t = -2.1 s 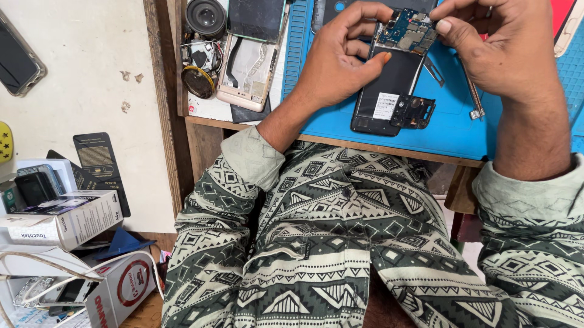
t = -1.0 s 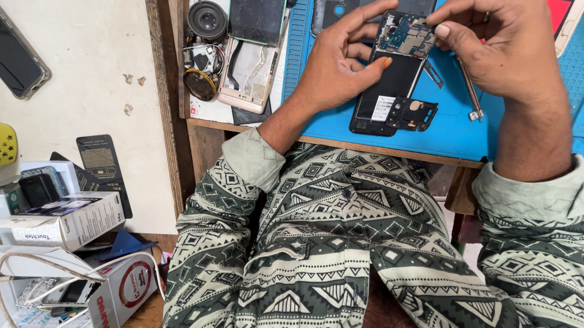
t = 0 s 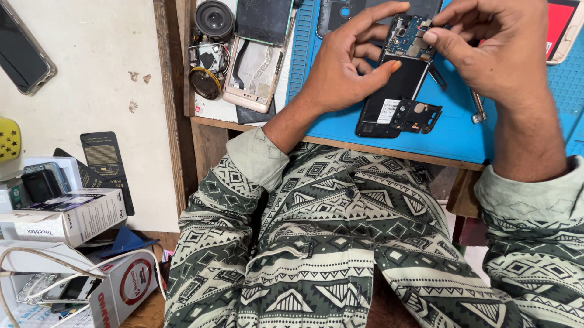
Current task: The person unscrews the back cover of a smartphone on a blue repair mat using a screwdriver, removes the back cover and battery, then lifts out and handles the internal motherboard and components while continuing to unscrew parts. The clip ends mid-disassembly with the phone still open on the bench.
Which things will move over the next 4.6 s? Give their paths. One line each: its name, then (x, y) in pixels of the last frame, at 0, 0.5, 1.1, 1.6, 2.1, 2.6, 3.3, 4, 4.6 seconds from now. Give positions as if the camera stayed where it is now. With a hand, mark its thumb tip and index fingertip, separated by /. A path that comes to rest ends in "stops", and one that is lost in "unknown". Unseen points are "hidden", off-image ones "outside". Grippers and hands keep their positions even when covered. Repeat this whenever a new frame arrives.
left hand: (395, 66)/(400, 6) (394, 61)/(401, 3) (393, 43)/(398, 7) (388, 38)/outside (392, 45)/(394, 1) (397, 47)/(399, 16) (399, 51)/(401, 17) (387, 35)/(406, 13) (395, 45)/(406, 13)
right hand: (436, 35)/(441, 27) (446, 31)/(444, 28) (448, 32)/(449, 20) (444, 32)/(449, 11) (437, 32)/(440, 9) (443, 24)/(436, 11) (449, 25)/(439, 12) (436, 39)/(438, 15) (436, 42)/(439, 15)

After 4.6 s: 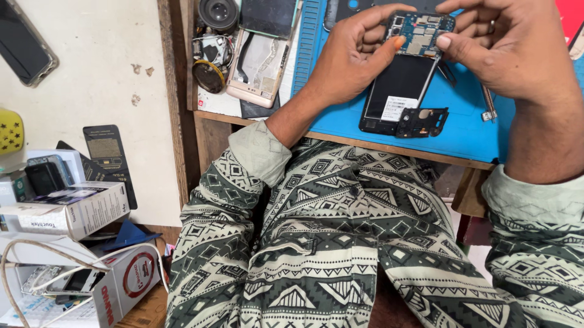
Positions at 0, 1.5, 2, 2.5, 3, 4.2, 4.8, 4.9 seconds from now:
opened black smartphone: (405, 75) (409, 78) (414, 78) (421, 74) (423, 73) (421, 74) stops
blue phone motherboard: (420, 35) (421, 35) (422, 35) (437, 33) (442, 32) (439, 34) hidden hidden
black plastic motherboard cover: (422, 123) (422, 123) (422, 123) (422, 123) (422, 123) (442, 130) (432, 31) (437, 34)
left hand: (401, 42)/(413, 9) (423, 46)/(422, 40) (425, 43)/(420, 40) (426, 40)/(430, 26) (428, 41)/(427, 37) (420, 24)/(401, 49) (399, 7)/(405, 45) (402, 7)/(408, 46)
right hand: (443, 40)/(447, 13) (442, 9)/(449, 17) (441, 18)/(446, 17) (473, 78)/(485, 57) (450, 156)/(448, 108) (471, 129)/(465, 117) (464, 29)/outside (464, 33)/(475, 1)

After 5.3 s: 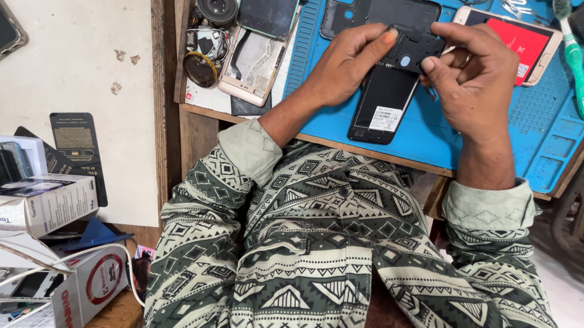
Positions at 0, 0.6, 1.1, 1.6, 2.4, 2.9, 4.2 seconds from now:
left hand: (392, 37)/(387, 59) (396, 47)/(391, 59) (391, 40)/(393, 58) (395, 43)/(398, 55) (398, 48)/(393, 63) (401, 53)/(398, 64) (393, 37)/(403, 40)
right hand: (426, 60)/(437, 30) (412, 79)/(434, 35) (414, 77)/(435, 35) (416, 77)/(439, 34) (439, 50)/(443, 35) (439, 49)/(439, 48) (431, 54)/(425, 32)

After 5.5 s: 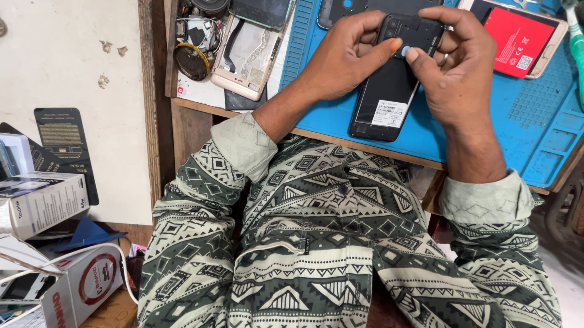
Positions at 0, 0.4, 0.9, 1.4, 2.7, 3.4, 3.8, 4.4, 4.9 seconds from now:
opened black smartphone: (394, 79) (395, 72) (399, 74) (399, 85) (418, 96) (433, 61) (429, 67) (405, 40) (401, 58)
black plastic motherboard cover: (412, 37) (412, 31) (416, 34) (418, 54) (423, 57) (439, 60) (440, 67) (424, 5) (418, 9)
left hand: (399, 46)/(404, 38) (399, 40)/(403, 32) (401, 46)/(404, 38) (403, 66)/(408, 52) (409, 74)/(427, 33) (408, 70)/(417, 45) (405, 82)/(414, 58) (386, 39)/(389, 19) (390, 34)/(395, 27)
right hand: (414, 49)/(425, 19) (436, 41)/(429, 2) (422, 45)/(431, 9) (454, 34)/(451, 37) (449, 27)/(429, 21) (457, 71)/(475, 39) (451, 75)/(463, 55) (435, 32)/(444, 13) (435, 31)/(434, 19)

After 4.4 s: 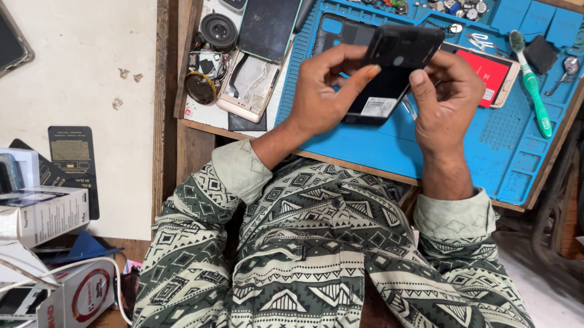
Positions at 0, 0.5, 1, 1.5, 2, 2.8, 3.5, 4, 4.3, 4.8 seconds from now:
opened black smartphone: (391, 77) (387, 91) (390, 101) (400, 100) (398, 105) (370, 88) (340, 71) (365, 124) (363, 128) (373, 134)
black plastic motherboard cover: (405, 48) (400, 52) (404, 63) (407, 58) (400, 67) (357, 57) (314, 47) (344, 103) (340, 109) (348, 119)
small flat metal blade: (410, 108) hidden hidden hidden hidden (404, 102) (398, 110) (510, 120) stops
left hand: (374, 76)/(376, 59) (377, 71)/(381, 65) (380, 80)/(384, 80) (391, 107)/(395, 70) (393, 99)/(393, 81) unknown
right hand: (416, 71)/(423, 55) (416, 70)/(414, 60) (410, 74)/(410, 68) (420, 71)/(417, 43) (413, 73)/(412, 46) (413, 116)/(411, 99) (400, 119)/(401, 110) (510, 135)/(512, 132) (484, 130)/(500, 125) (432, 130)/(441, 114)

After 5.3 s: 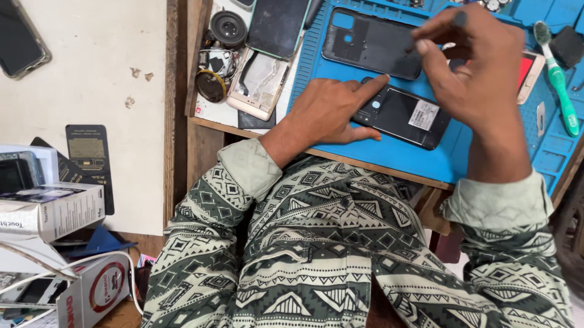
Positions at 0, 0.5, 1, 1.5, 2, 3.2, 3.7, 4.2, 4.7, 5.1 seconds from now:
copper-coloured screwdriver: (435, 34) (409, 25) (421, 18) (408, 27) (416, 21) (413, 27) (418, 27) (408, 35) stops
left hand: (379, 142)/(381, 77) (357, 72)/(358, 62) (363, 68)/(363, 53) (363, 65)/(365, 52) (374, 69)/(368, 55) (371, 61)/(363, 56) (370, 61)/(363, 56) (370, 64)/(364, 60) (372, 64)/(365, 58) (371, 62)/(368, 55)
right hand: (433, 47)/(434, 41) (401, 27)/(407, 25) (418, 19)/(424, 14) (405, 26)/(410, 26) (418, 13)/(419, 19) (409, 25)/(415, 23) (410, 28)/(417, 19) (402, 35)/(408, 27) (405, 34)/(413, 28) (404, 34)/(409, 32)

